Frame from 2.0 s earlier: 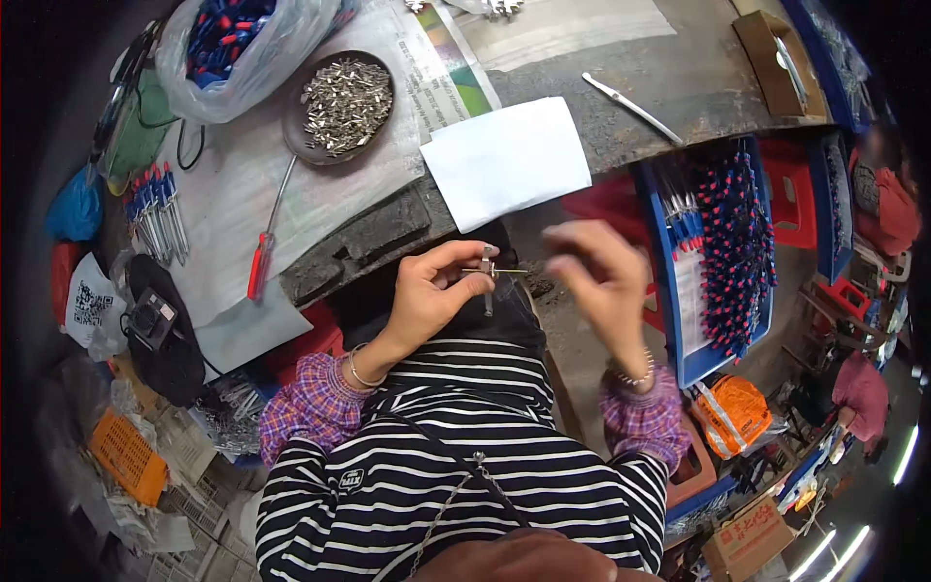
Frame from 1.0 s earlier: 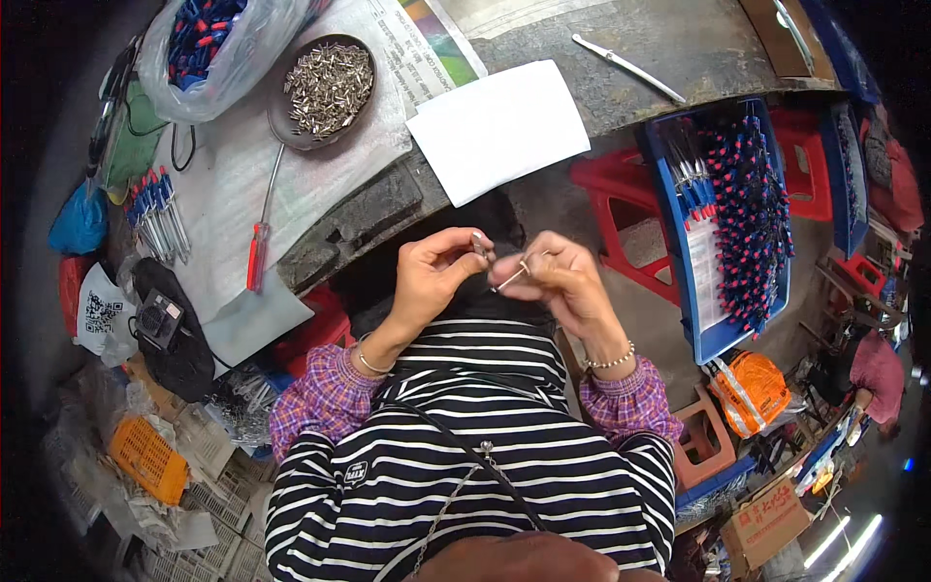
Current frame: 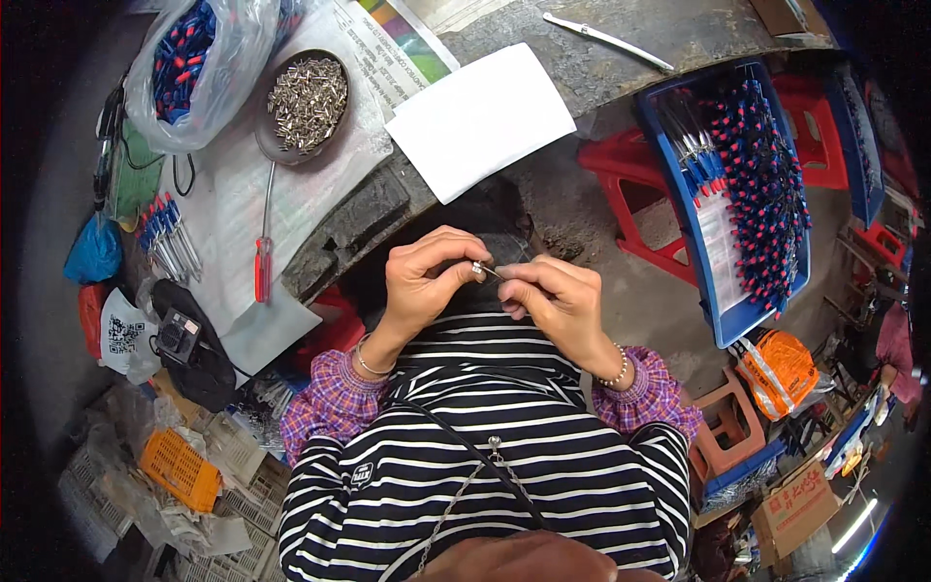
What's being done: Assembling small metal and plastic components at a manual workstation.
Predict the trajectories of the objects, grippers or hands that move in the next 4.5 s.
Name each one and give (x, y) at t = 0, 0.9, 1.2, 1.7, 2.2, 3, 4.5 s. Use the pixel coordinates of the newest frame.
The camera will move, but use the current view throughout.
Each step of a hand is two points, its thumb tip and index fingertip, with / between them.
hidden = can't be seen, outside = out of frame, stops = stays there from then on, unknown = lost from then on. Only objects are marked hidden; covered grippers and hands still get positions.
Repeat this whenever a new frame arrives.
silver metal compass leg: (477, 271) (471, 243) (472, 246) (471, 228) (499, 230) (489, 236) (495, 251)
threaded metal rod with thumbwheel: (495, 272) (491, 258) (492, 259) (495, 234) (512, 236) (521, 244) (517, 253)
silver metal compass leg: (608, 39) (585, 31) (593, 28) (554, 223) (548, 236) (536, 252) (541, 244)
left hand: (474, 264)/(481, 255) (472, 255)/(476, 242) (475, 258)/(478, 245) (475, 244)/(476, 226) (494, 248)/(487, 229) (504, 248)/(501, 226) (505, 262)/(504, 244)
right hand: (506, 285)/(502, 276) (593, 43)/(595, 20) (608, 35)/(609, 22) (561, 225)/(534, 209) (555, 234)/(526, 228) (545, 244)/(522, 240) (545, 245)/(535, 238)

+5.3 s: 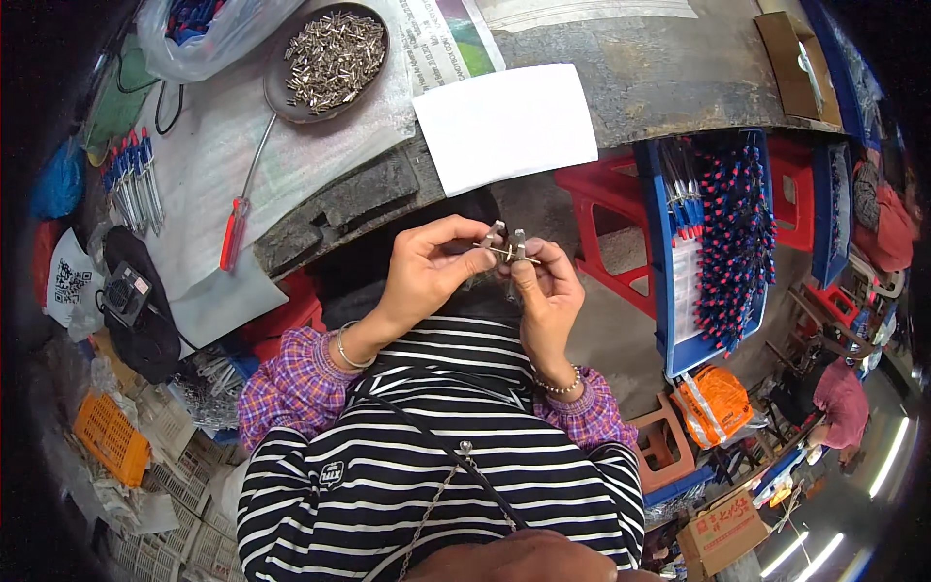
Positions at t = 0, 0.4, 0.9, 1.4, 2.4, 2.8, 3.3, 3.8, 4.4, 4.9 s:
silver metal compass leg: (493, 242) (495, 243) (502, 259) (498, 251) (483, 237) (474, 246) (475, 241) (464, 258) stops
threaded metal rod with thumbwheel: (509, 253) (510, 254) (509, 262) (501, 256) (489, 237) (480, 244) (482, 241) (476, 248) stops
silver metal compass leg: (518, 258) (514, 263) (515, 263) (507, 264) (496, 243) (487, 250) (490, 244) (480, 260) stops
left hand: (489, 257)/(493, 238) (484, 256)/(488, 238) (489, 267)/(497, 253) (487, 260)/(491, 245) (488, 256)/(488, 222) (480, 258)/(476, 240) (484, 250)/(476, 238) (473, 248)/(459, 252) (473, 250)/(465, 247) (468, 264)/(460, 253)
right hand: (519, 262)/(520, 247) (512, 261)/(513, 240) (503, 274)/(510, 256) (501, 269)/(507, 252) (471, 276)/(471, 268) (465, 282)/(459, 277) (465, 284)/(462, 275) (463, 289)/(455, 278) stops

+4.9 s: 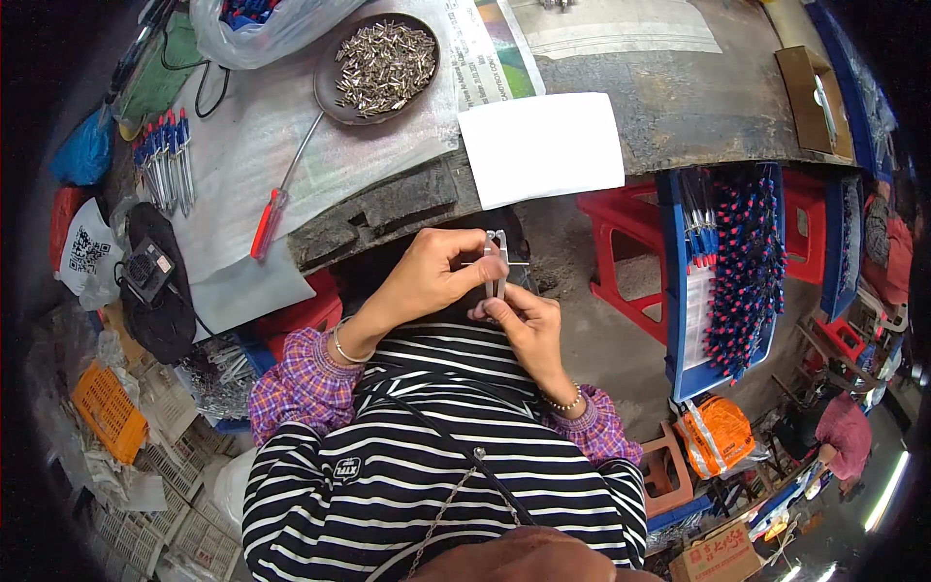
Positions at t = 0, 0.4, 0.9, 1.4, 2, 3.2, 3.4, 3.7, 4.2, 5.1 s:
silver metal compass leg: (489, 268) (484, 267) (484, 266) (519, 284) (559, 219) (530, 203) (528, 239) (500, 258) (450, 275) (438, 311)
threaded metal rod with thumbwheel: (496, 263) (492, 264) (492, 266) (520, 282) (563, 222) (537, 209) (539, 245) (509, 263) (459, 277) (444, 311)
silver metal compass leg: (502, 269) (498, 269) (498, 267) (530, 282) (567, 216) (536, 202) (534, 237) (508, 254) (457, 270) (449, 309)
red-handled screwdriver: (281, 188) (281, 188) (281, 188) (281, 188) (283, 196) (428, 148) (341, 158) (253, 180) (276, 189) (276, 189)
left hand: (493, 276)/(487, 265) (495, 269)/(487, 264) (492, 273)/(487, 260) (506, 302)/(512, 274) (275, 212)/(272, 187) (464, 177)/(470, 161) (382, 182)/(392, 164) (260, 191)/(265, 173) (427, 286)/(440, 259) (421, 310)/(439, 311)
right hand: (490, 301)/(480, 295) (487, 303)/(479, 297) (488, 303)/(480, 298) (506, 299)/(502, 293) (571, 238)/(574, 235) (545, 226)/(551, 217) (542, 256)/(537, 237) (511, 274)/(509, 256) (463, 288)/(457, 289) (456, 329)/(452, 334)

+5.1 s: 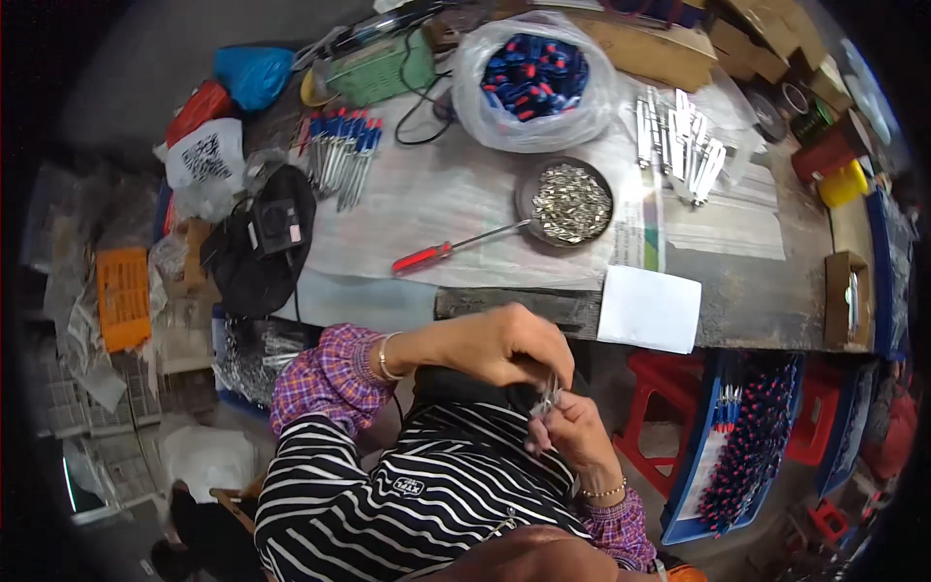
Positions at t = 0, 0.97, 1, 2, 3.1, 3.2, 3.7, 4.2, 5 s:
silver metal compass leg: (544, 399) (537, 148) (544, 141) (610, 340) (556, 401) (556, 400) (555, 408) (545, 408) (536, 413)
threaded metal rod with thumbwheel: (548, 400) hidden hidden (614, 339) (562, 395) (563, 395) (558, 395) (547, 399) (535, 404)
silver metal compass leg: (553, 400) (541, 141) (548, 136) (619, 339) (567, 400) (567, 399) (563, 406) (552, 404) (543, 408)
blue plastic compass head with red tip: hidden hidden hidden hidden (567, 348) (566, 349) (563, 368) (540, 382) (529, 384)
left hand: (541, 392)/(558, 396) (535, 158)/(546, 147) (536, 163)/(550, 150) (505, 77)/(510, 69) (566, 318)/(571, 322) (566, 317)/(571, 321) (569, 355)/(577, 348) (535, 393)/(554, 373) (520, 394)/(538, 378)
right hand: (543, 418)/(537, 421) (581, 166)/(577, 157) (578, 155)/(575, 147) (616, 352)/(604, 356) (559, 408)/(546, 408) (559, 407)/(546, 407) (556, 405)/(544, 407) (550, 407)/(539, 415) (539, 412)/(524, 421)

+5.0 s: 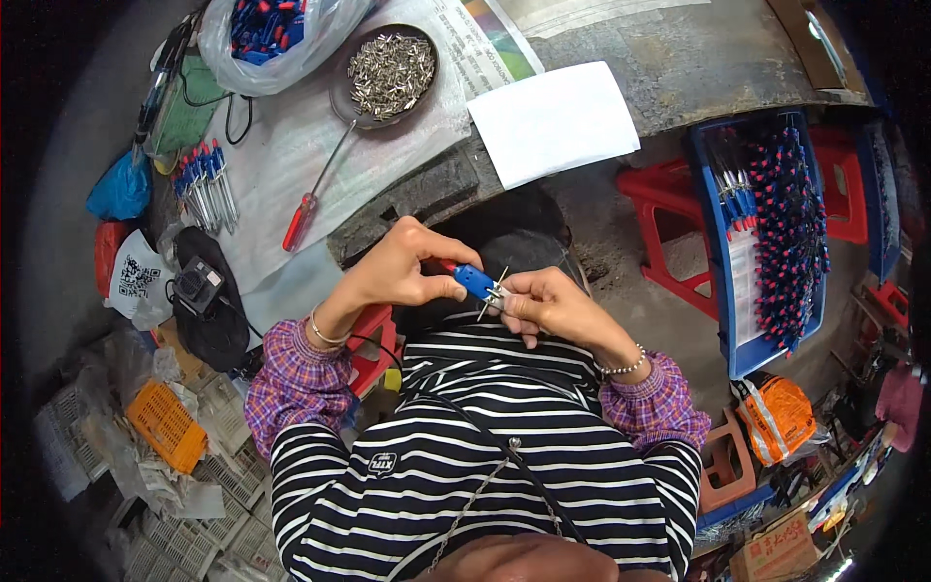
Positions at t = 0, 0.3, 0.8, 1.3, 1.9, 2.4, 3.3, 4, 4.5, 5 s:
silver metal compass leg: (499, 303) (504, 292) (503, 295) (505, 297) (504, 293) (511, 285) stops
threaded metal rod with thumbwheel: (493, 294) (496, 282) (497, 285) (499, 287) (499, 284) (505, 277) stops
silver metal compass leg: (503, 294) (508, 283) (507, 287) (510, 287) (509, 283) (512, 274) stops
left hand: (462, 294)/(473, 267) (465, 282)/(471, 253) (467, 286)/(476, 258) (465, 286)/(478, 258) (466, 283)/(477, 254) stops
right hand: (499, 300)/(493, 316) (503, 293)/(495, 306) (504, 294)/(495, 309) (509, 295)/(501, 311) (510, 295)/(505, 308) (513, 295)/(514, 267) (508, 298)/(509, 267) unknown

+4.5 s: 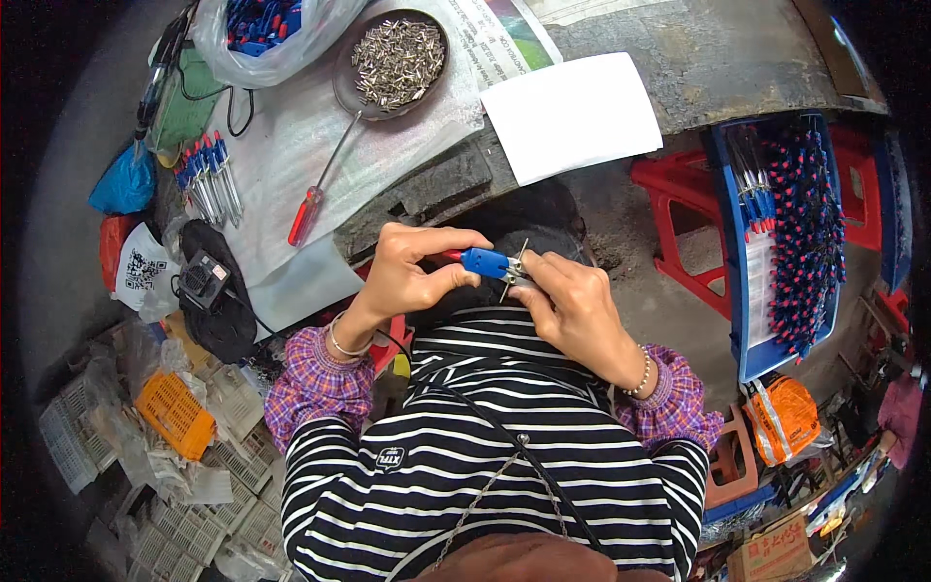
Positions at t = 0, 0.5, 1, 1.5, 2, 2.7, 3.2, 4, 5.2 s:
silver metal compass leg: (522, 269) (525, 273) (526, 279) (526, 277) (526, 278) (524, 278) (522, 280) (530, 283) (540, 276)
blue plastic compass head with red tip: (483, 262) (487, 265) (489, 270) (491, 269) (491, 269) (488, 270) (486, 270) (489, 268) (511, 251)
left hand: (478, 277)/(482, 244) (476, 275)/(487, 244) (475, 278)/(491, 251) (481, 282)/(489, 248) (481, 283)/(491, 250) (479, 284)/(488, 251) (479, 284)/(488, 252) (468, 277)/(485, 239) (385, 74)/(388, 65)
right hand: (519, 290)/(523, 259) (521, 293)/(523, 260) (522, 299)/(524, 266) (521, 298)/(525, 268) (521, 299)/(524, 269) (520, 300)/(524, 267) (519, 300)/(522, 270) (519, 303)/(524, 275) (535, 282)/(523, 279)

